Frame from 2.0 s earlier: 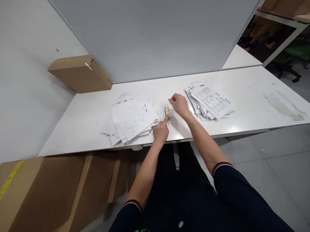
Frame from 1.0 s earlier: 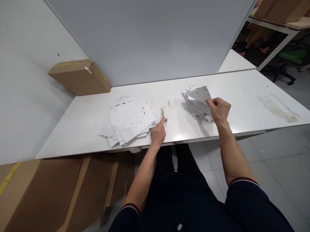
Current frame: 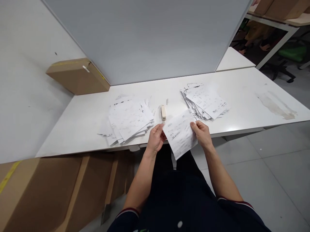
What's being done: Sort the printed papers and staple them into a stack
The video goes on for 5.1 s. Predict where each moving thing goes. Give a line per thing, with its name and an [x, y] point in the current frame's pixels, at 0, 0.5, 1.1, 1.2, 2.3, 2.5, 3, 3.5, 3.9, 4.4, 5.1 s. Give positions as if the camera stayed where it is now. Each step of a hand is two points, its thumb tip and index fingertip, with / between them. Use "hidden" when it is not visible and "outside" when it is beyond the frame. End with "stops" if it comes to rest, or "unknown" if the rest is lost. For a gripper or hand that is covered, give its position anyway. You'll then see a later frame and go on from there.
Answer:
printed paper set with light text: [180, 133] [180, 130] [174, 134] [174, 134] [212, 121] [186, 141] [171, 135] [174, 123] [173, 119] [172, 120] [170, 123]
left hand: [165, 123]/[166, 126] [159, 123]/[166, 122] [169, 124]/[166, 121] [169, 124]/[166, 121] [132, 129]/[134, 130] [140, 128]/[142, 129] [149, 125]/[155, 123] [156, 122]/[157, 118] [155, 121]/[157, 120] [155, 122]/[155, 130] [163, 128]/[158, 120]
right hand: [191, 123]/[192, 127] [189, 126]/[172, 120] [168, 144]/[170, 120] [168, 145]/[170, 120] [229, 120]/[226, 121] [198, 127]/[199, 130] [185, 129]/[189, 132] [187, 124]/[187, 123] [185, 122]/[184, 118] [184, 119]/[182, 116] [184, 117]/[184, 120]

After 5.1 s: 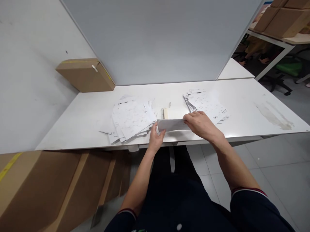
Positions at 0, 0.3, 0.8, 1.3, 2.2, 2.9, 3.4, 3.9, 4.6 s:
printed paper set with light text: [172, 125] [172, 125] [187, 138] [185, 137] [188, 129] [134, 118] stops
printed sheet with text: hidden hidden hidden hidden [208, 106] [208, 106] [210, 106] [173, 124] [173, 129]
left hand: [165, 130]/[161, 122] [164, 129]/[165, 127] [165, 130]/[165, 131] [161, 124]/[164, 117] [161, 126]/[166, 118] [163, 126]/[166, 120] [162, 126]/[166, 118] [168, 129]/[160, 116] [164, 126]/[165, 123]
right hand: [187, 121]/[186, 123] [186, 122]/[187, 124] [192, 133]/[196, 137] [190, 137]/[190, 139] [193, 130]/[193, 131] [153, 109]/[157, 111] [195, 105]/[195, 106] [188, 126]/[185, 130] [194, 105]/[194, 105]

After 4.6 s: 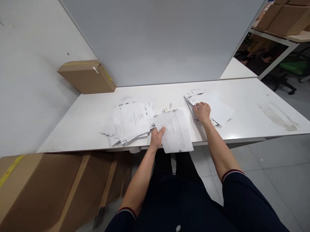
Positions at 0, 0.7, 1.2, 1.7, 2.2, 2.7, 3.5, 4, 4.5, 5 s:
printed sheet with text: [174, 131] [172, 130] [165, 131] hidden hidden hidden hidden hidden hidden hidden
printed sheet with dense tables: [215, 108] [213, 106] [192, 132] [171, 130] [174, 125] [174, 123] [178, 122] [181, 124] [187, 139] [185, 137]
left hand: [165, 128]/[166, 125] [164, 126]/[165, 124] [161, 125]/[165, 124] [162, 126]/[166, 123] [163, 125]/[163, 119] [163, 125]/[165, 123] [165, 129]/[159, 122] [165, 129]/[165, 127] [161, 128]/[163, 123] [162, 127]/[167, 118]
right hand: [196, 106]/[195, 106] [199, 107]/[196, 107] [202, 107]/[202, 111] [180, 115]/[182, 113] [187, 118]/[187, 116] [185, 120]/[182, 116] [196, 116]/[188, 121] [194, 120]/[192, 121] [190, 133]/[190, 133] [189, 131]/[189, 131]

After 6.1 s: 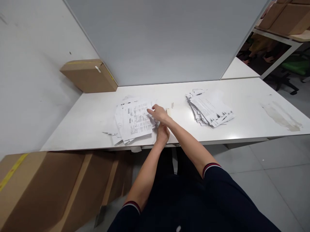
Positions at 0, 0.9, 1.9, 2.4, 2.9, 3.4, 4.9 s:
printed paper set with black smudges: [213, 108] [211, 104] [187, 131] [189, 139] [189, 141] [185, 137] [188, 138]
left hand: [168, 125]/[170, 119] [165, 126]/[170, 118] [172, 127]/[175, 128] [167, 124]/[174, 124] [168, 125]/[170, 129] [173, 129]/[174, 126] [160, 124]/[171, 124]
right hand: [149, 109]/[152, 110] [206, 108]/[206, 111] [200, 127]/[199, 133] [197, 128]/[193, 132] [202, 129]/[201, 135] [195, 126]/[194, 130] [192, 131]/[190, 127]

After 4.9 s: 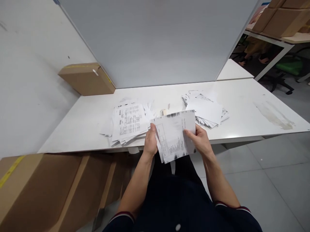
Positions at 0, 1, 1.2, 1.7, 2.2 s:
printed paper set with black smudges: [175, 136] [175, 123] [174, 122] [173, 131] [182, 141]
left hand: [154, 124]/[166, 124] [163, 125]/[162, 124] [162, 125]/[163, 124] [163, 127]/[164, 126] [167, 134]/[163, 126]
right hand: [186, 130]/[184, 126] [182, 126]/[182, 121] [181, 126]/[181, 121] [185, 127]/[182, 125] [188, 135]/[186, 135]

